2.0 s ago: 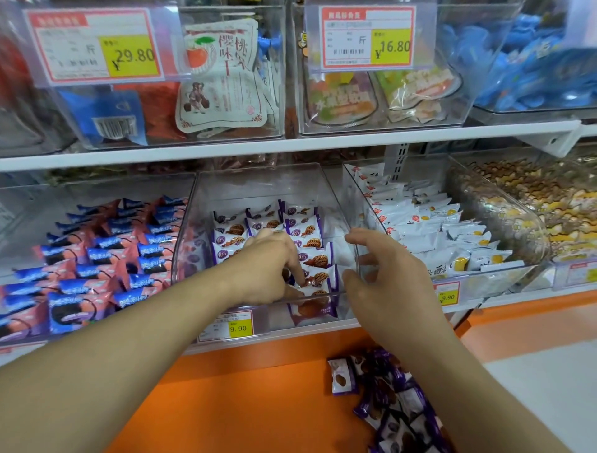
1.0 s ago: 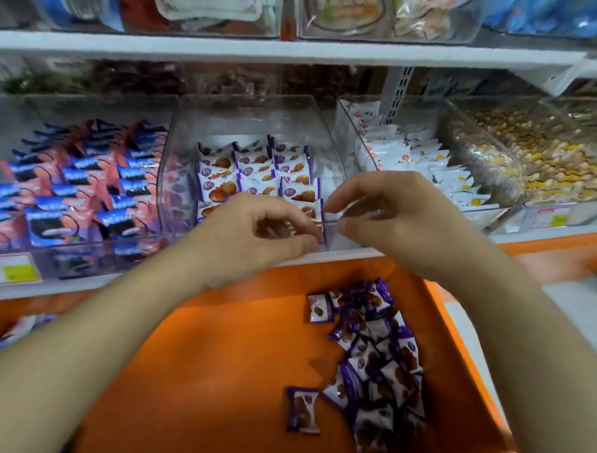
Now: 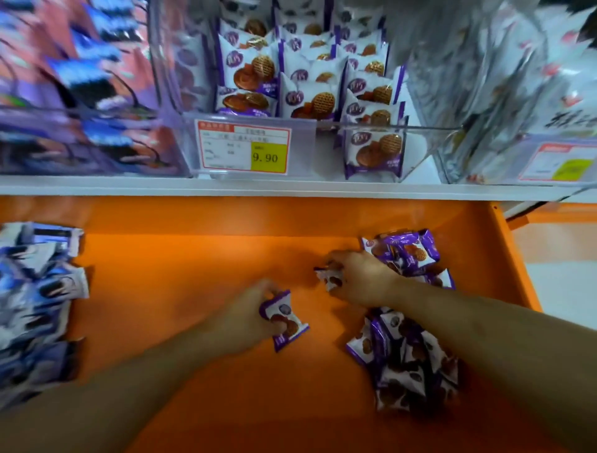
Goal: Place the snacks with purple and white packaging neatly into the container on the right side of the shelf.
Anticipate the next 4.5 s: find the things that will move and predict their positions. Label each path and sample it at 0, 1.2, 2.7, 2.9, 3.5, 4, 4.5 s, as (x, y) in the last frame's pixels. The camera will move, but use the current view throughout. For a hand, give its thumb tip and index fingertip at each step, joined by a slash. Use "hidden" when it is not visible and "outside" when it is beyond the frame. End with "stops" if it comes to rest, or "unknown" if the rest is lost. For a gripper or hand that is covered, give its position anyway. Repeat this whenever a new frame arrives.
purple and white snack packet: (284, 320) hidden (408, 81) hidden hidden hidden hidden
purple and white snack packet: (330, 276) (577, 0) (562, 18) (546, 8) (352, 29) (327, 110) (311, 103)
left hand: (286, 328)/(283, 298) (311, 48)/outside (401, 130)/(389, 106) (378, 100)/(390, 95) (332, 44)/(342, 3) (316, 114)/(322, 88) (312, 70)/(330, 36)
right hand: (331, 292)/(322, 265) (551, 24)/outside (542, 25)/outside (528, 25)/outside (425, 29)/outside (486, 72)/outside (485, 78)/outside

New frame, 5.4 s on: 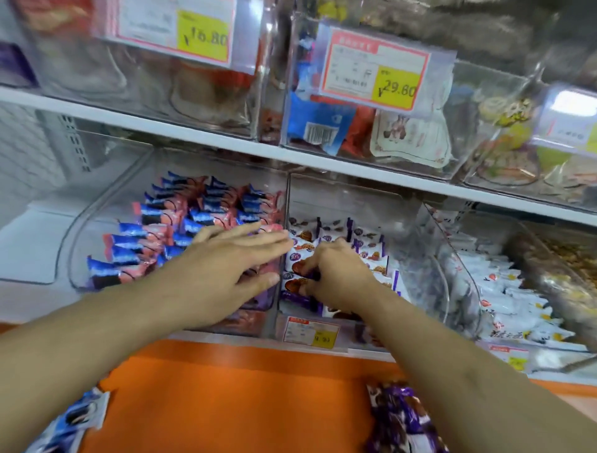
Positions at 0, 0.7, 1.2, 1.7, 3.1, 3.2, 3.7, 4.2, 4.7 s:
purple and white snack packet: hidden hidden hidden hidden (330, 403) (329, 364) (253, 271) (262, 314) (305, 337)
purple and white snack packet: hidden hidden hidden hidden (345, 405) (349, 381) (347, 293) (305, 337) (305, 354)
left hand: (279, 273)/(300, 234) (280, 274)/(299, 234) (330, 341)/(342, 318) outside/(347, 445) unknown
right hand: (296, 286)/(299, 273) (301, 279)/(305, 258) (371, 342)/(371, 330) (398, 449)/(405, 379) (337, 439)/(325, 356) (338, 422)/(355, 309) (335, 335)/(357, 283) (304, 392)/(286, 337) (320, 387)/(312, 294)

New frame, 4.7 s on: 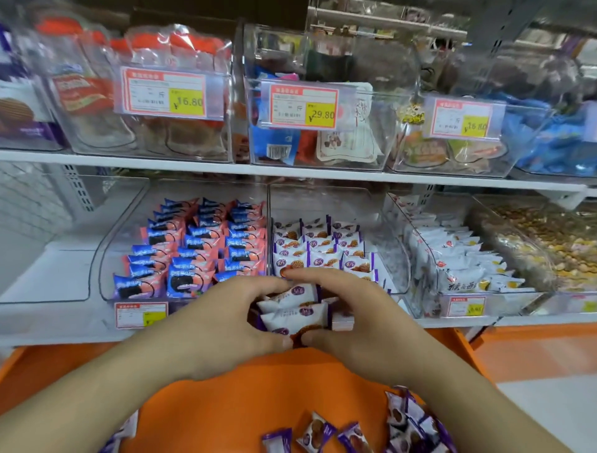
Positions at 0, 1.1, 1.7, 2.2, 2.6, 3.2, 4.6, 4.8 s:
purple and white snack packet: (289, 299) (293, 266) (292, 264) (291, 265) (291, 265) (291, 265) hidden hidden
purple and white snack packet: (297, 322) (292, 283) stops
purple and white snack packet: (277, 442) (277, 442) (277, 442) (277, 442) (277, 442) (277, 442) (261, 340) (245, 323)
purple and white snack packet: (315, 433) (315, 433) (315, 433) (315, 433) (315, 433) (315, 435) (312, 323) (301, 318)
left hand: (298, 340)/(305, 284) (269, 294)/(273, 238) (268, 295)/(274, 239) (269, 295)/(274, 240) (267, 292)/(273, 239) (276, 438)/(274, 409) (260, 366)/(241, 315) (252, 334)/(234, 289)
right hand: (304, 333)/(288, 265) (293, 289)/(283, 262) (294, 292)/(282, 258) (292, 286)/(290, 259) (294, 287)/(291, 254) (327, 437)/(308, 417) (307, 344)/(301, 320) (297, 327)/(287, 307)

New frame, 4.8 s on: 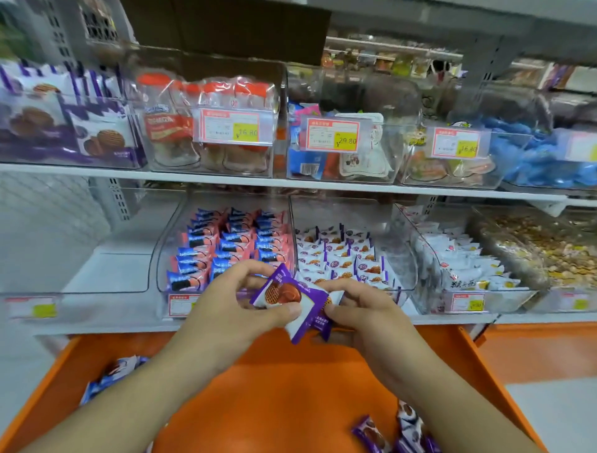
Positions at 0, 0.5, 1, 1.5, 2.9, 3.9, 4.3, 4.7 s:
purple and white snack packet: (291, 301) (268, 289) (293, 345) outside (325, 326) (321, 319) (345, 267) (315, 280)
purple and white snack packet: (325, 308) (336, 288) (320, 317) (272, 358) (284, 315) (309, 299) (347, 249) (316, 270)
left hand: (297, 309)/(280, 276) (290, 309)/(272, 283) (289, 305)/(297, 291) (281, 347)/(279, 335) (298, 311)/(292, 309) (335, 341)/(320, 279) (313, 291)/(304, 241) (298, 294)/(299, 245)
right hand: (328, 307)/(319, 292) (339, 294)/(338, 275) (325, 327)/(328, 293) (292, 390)/(289, 356) (322, 318)/(307, 314) (323, 337)/(310, 279) (345, 274)/(349, 247) (315, 289)/(308, 266)

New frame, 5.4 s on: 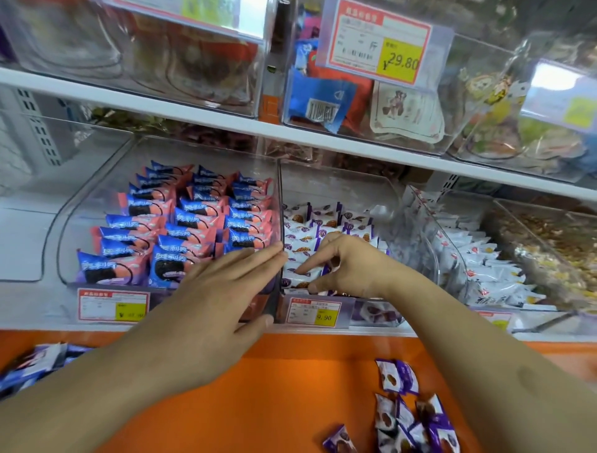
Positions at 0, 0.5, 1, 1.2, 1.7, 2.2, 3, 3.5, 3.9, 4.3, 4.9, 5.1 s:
purple and white snack packet: (340, 441) (340, 441) outside outside (334, 403) (359, 285) (350, 287) (345, 285) (350, 287) (356, 289) (356, 289) hidden
purple and white snack packet: hidden hidden hidden hidden (410, 396) (444, 300) (456, 285) (457, 282) (459, 282) (459, 282) (452, 282) (440, 286)
right hand: (308, 288)/(297, 270) (394, 399)/(382, 387) (401, 449)/(386, 434) (395, 452)/(387, 441) (402, 372)/(402, 385) (447, 274)/(439, 293) (461, 257)/(454, 271) (462, 256)/(455, 267) (465, 256)/(457, 267) (464, 256)/(458, 268) (458, 256)/(449, 265) (448, 262)/(432, 264)

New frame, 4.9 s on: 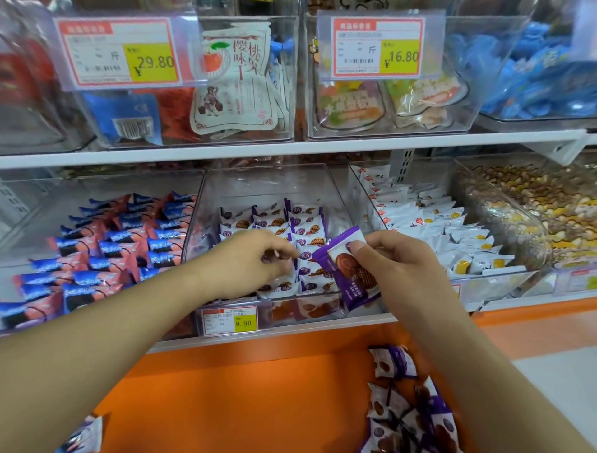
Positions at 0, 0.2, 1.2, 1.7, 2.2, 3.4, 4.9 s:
purple and white snack packet: (349, 267) (323, 275) (235, 202) stops
purple and white snack packet: hidden hidden hidden hidden hidden (219, 351) (244, 235)
purple and white snack packet: hidden hidden hidden hidden (413, 407) (284, 345) (271, 242)
left hand: (294, 264)/(303, 256) (313, 268)/(318, 255) (179, 276)/(198, 237) (180, 279)/(187, 216) outside/(343, 411) (195, 339)/(218, 327) (194, 295)/(174, 217)
right hand: (354, 238)/(351, 249) (327, 248)/(319, 253) (243, 202)/(240, 194) (248, 214)/(245, 180) (407, 438)/(399, 389) (288, 328)/(294, 308) (244, 242)/(266, 219)

